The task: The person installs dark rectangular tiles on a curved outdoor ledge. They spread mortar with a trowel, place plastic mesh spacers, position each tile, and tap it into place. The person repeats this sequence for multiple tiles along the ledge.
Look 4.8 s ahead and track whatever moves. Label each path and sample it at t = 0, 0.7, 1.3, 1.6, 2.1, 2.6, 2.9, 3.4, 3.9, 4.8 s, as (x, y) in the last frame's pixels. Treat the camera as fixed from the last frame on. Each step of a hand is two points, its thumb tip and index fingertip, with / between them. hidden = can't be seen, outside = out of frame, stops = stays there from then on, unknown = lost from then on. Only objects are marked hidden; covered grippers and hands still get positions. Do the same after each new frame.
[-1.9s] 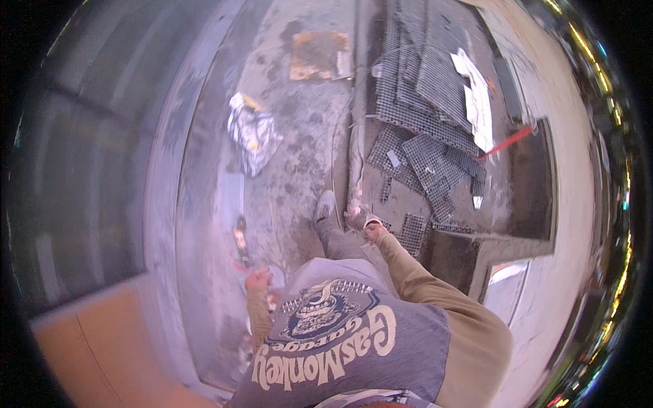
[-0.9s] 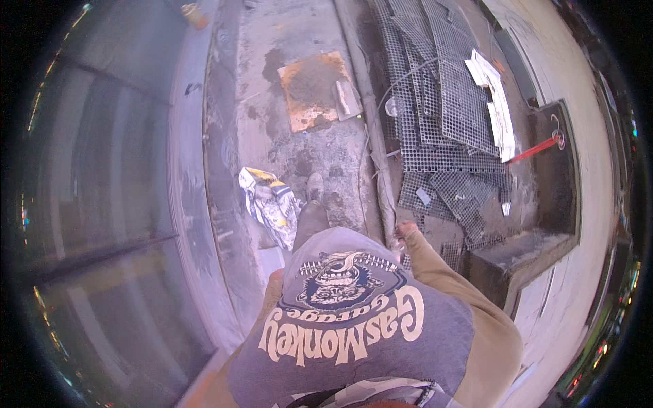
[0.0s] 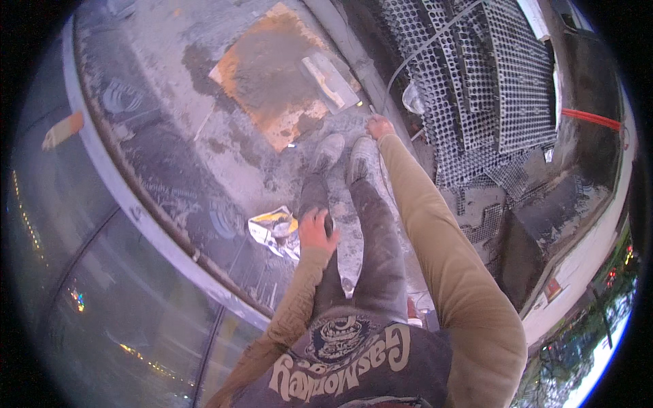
pointed steel trowel: (346, 71) (332, 52) (395, 92) (505, 283) (404, 376) (423, 377) (437, 370) (474, 357) (480, 301) (481, 291)
wide black plastic mesh piece: (490, 217) (490, 217) (490, 217) (490, 217) (490, 217) (490, 217) (490, 217) (490, 217) (490, 217) (488, 240)
left hand: (334, 230)/(321, 210) (324, 166)/(314, 145) (354, 199)/(348, 172) (378, 260)/(376, 249) (459, 351)/(457, 346) (460, 356)/(458, 353) (484, 349)/(487, 345) (494, 337)/(497, 334) (494, 275)/(493, 273) (498, 268)/(495, 264)
right hand: (365, 118)/(366, 120) (336, 63)/(342, 66) (382, 118)/(391, 115) (476, 307)/(479, 299) (396, 379)/(393, 376) (419, 377)/(417, 378) (433, 370)/(430, 372) (470, 357)/(468, 357) (478, 299)/(476, 299) (480, 285)/(477, 286)

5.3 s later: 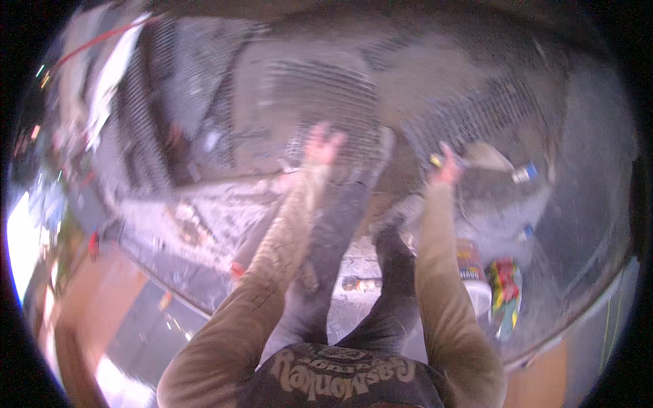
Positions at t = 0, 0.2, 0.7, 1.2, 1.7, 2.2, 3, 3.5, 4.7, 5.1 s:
pointed steel trowel: (482, 158) (489, 180) (356, 350) (335, 303) (141, 236) (146, 265) (200, 315) (507, 85) (524, 34) (552, 35)
wide black plastic mesh piece: (324, 107) (370, 107) (339, 178) (284, 113) (166, 182) (126, 199) (77, 188) hidden hidden hidden
long black plastic mesh piece: (471, 114) (469, 129) (376, 193) (324, 155) (177, 199) (133, 209) (85, 196) hidden hidden hidden
muddy plastic mesh piece: (509, 40) (509, 40) (509, 40) (509, 40) (509, 40) (509, 40) (509, 40) (509, 40) (509, 40) (480, 50)
small plastic mesh scrap: (386, 53) (386, 53) (386, 53) (386, 53) (386, 53) (386, 53) (386, 53) (386, 53) (382, 35) (365, 36)
left hand: (357, 132)/(341, 120) (350, 149)/(339, 129) (271, 401)/(290, 359) (210, 328)/(199, 270) (138, 248)/(136, 225) (112, 239)/(117, 230) (152, 200)/(161, 191) (277, 113)/(279, 111) (394, 18)/(390, 22) (386, 25)/(380, 18)
right hand: (452, 145)/(461, 147) (455, 183)/(453, 171) (338, 368)/(350, 342) (347, 329)/(362, 328) (159, 256)/(162, 256) (159, 286)/(162, 279) (207, 330)/(219, 328) (470, 95)/(473, 107) (491, 19)/(502, 35) (521, 37)/(532, 49)

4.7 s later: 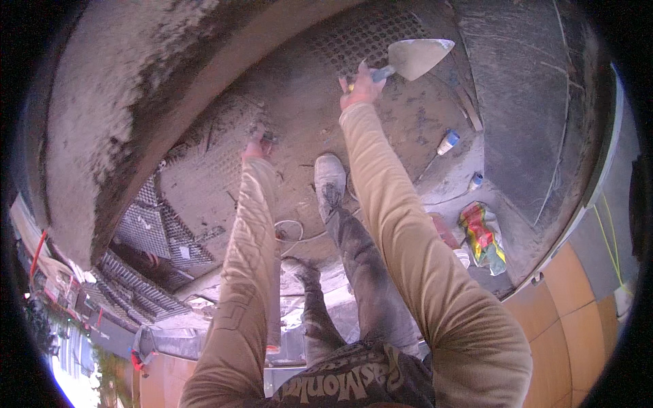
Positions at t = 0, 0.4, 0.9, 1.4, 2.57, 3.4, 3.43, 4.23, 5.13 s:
pointed steel trowel: (413, 59) (452, 80) (345, 235) (271, 285) (218, 329) (426, 287) (429, 280) (153, 280) (183, 222)
muddy plastic mesh piece: (362, 43) (370, 92) (297, 245) (206, 307) (179, 331) (170, 350) (176, 355) (102, 332) (81, 279)
small plastic mesh scrap: (265, 137) (249, 183) (237, 301) hidden hidden hidden hidden hidden hidden
rectangular black plastic mesh piece: (147, 173) (147, 173) (147, 173) (147, 173) (147, 173) (147, 173) (147, 173) (147, 173) (134, 171)
left hand: (266, 126)/(266, 130) (263, 183)/(254, 170) (263, 313)/(265, 288) (198, 350)/(183, 336) (201, 359)/(182, 351) (193, 378)/(185, 371) (192, 380)/(189, 370) (117, 336)/(123, 329) (125, 199)/(134, 188)
right hand: (368, 66)/(387, 70) (407, 124)/(425, 117) (334, 302)/(346, 281) (274, 319)/(286, 310) (228, 346)/(233, 334) (409, 312)/(406, 295) (428, 306)/(423, 290) (168, 306)/(180, 303) (190, 261)/(196, 258)

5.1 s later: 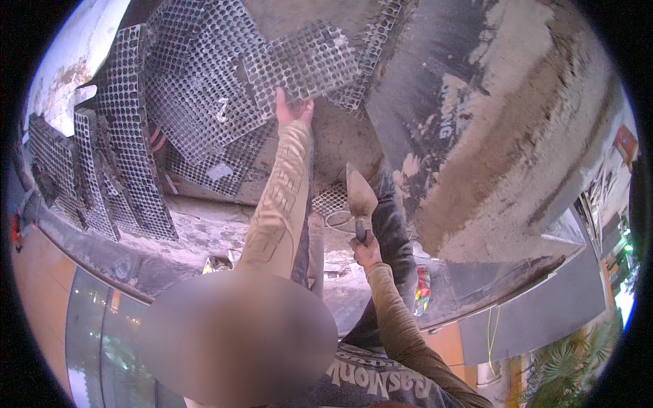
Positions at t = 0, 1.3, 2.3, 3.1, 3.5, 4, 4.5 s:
pointed steel trowel: (359, 197) (371, 199) (339, 376) (448, 301) (414, 316) (457, 279) (523, 264)
rectangular black plastic mesh piece: (301, 66) (347, 38) hidden hidden hidden hidden hidden
left hand: (275, 90)/(287, 86) (339, 69)/(351, 72) unknown
right hand: (350, 240)/(359, 240) (363, 243)/(369, 239) (345, 393)/(360, 380) (425, 327)/(429, 317) (398, 317)/(392, 321) (448, 287)/(441, 287) (512, 275)/(507, 273)

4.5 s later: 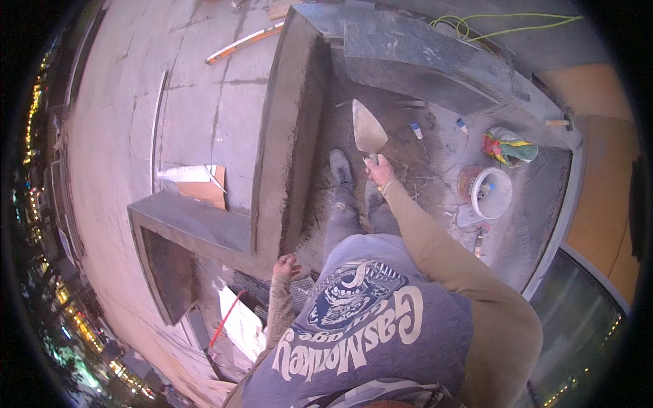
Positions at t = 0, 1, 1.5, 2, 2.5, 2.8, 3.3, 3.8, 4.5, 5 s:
pointed steel trowel: (368, 132) (320, 73) (315, 73) (321, 70) (322, 68) (323, 58) (320, 67) (323, 65) (329, 63) (332, 80)
left hand: (293, 255)/(294, 252) (296, 249)/(297, 250) (295, 244)/(297, 245) (300, 245)/(302, 245) (302, 243)/(303, 243) (305, 242)/(307, 242) (303, 236)/(305, 236) (309, 237)/(311, 237) stops
right hand: (370, 159)/(374, 162) (326, 83)/(329, 92) (324, 81)/(328, 88) (329, 80)/(331, 86) (328, 78)/(331, 85) (330, 68)/(333, 75) (329, 74)/(332, 82) (332, 76)/(334, 84) (339, 73)/(339, 87) (337, 97)/(340, 107)

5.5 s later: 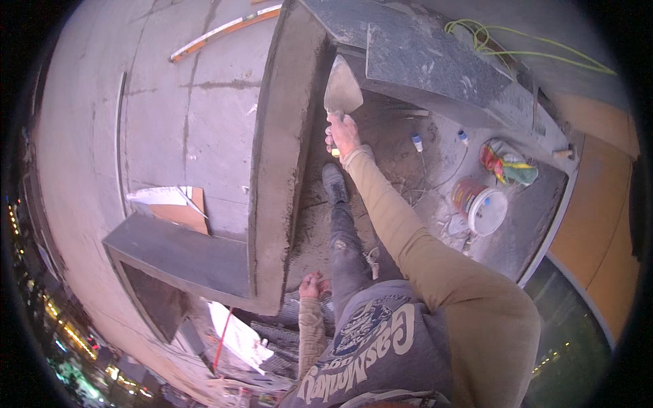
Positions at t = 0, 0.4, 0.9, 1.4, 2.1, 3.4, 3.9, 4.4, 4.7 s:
pointed steel trowel: (342, 90) (340, 86) (338, 87) (324, 77) (325, 78) (340, 121) (318, 106) (315, 145) (320, 170)
left hand: (314, 275)/(316, 273) (302, 279)/(303, 275) (304, 275)/(306, 271) (315, 277)/(317, 274) (312, 279)/(315, 276) (315, 284)/(317, 282) stops
right hand: (330, 116)/(331, 121) (332, 112)/(330, 120) (336, 127)/(348, 122) (333, 114)/(346, 102) (333, 111)/(343, 102) (346, 144)/(351, 140) (325, 134)/(331, 137) (325, 170)/(328, 171) (330, 186)/(334, 186)

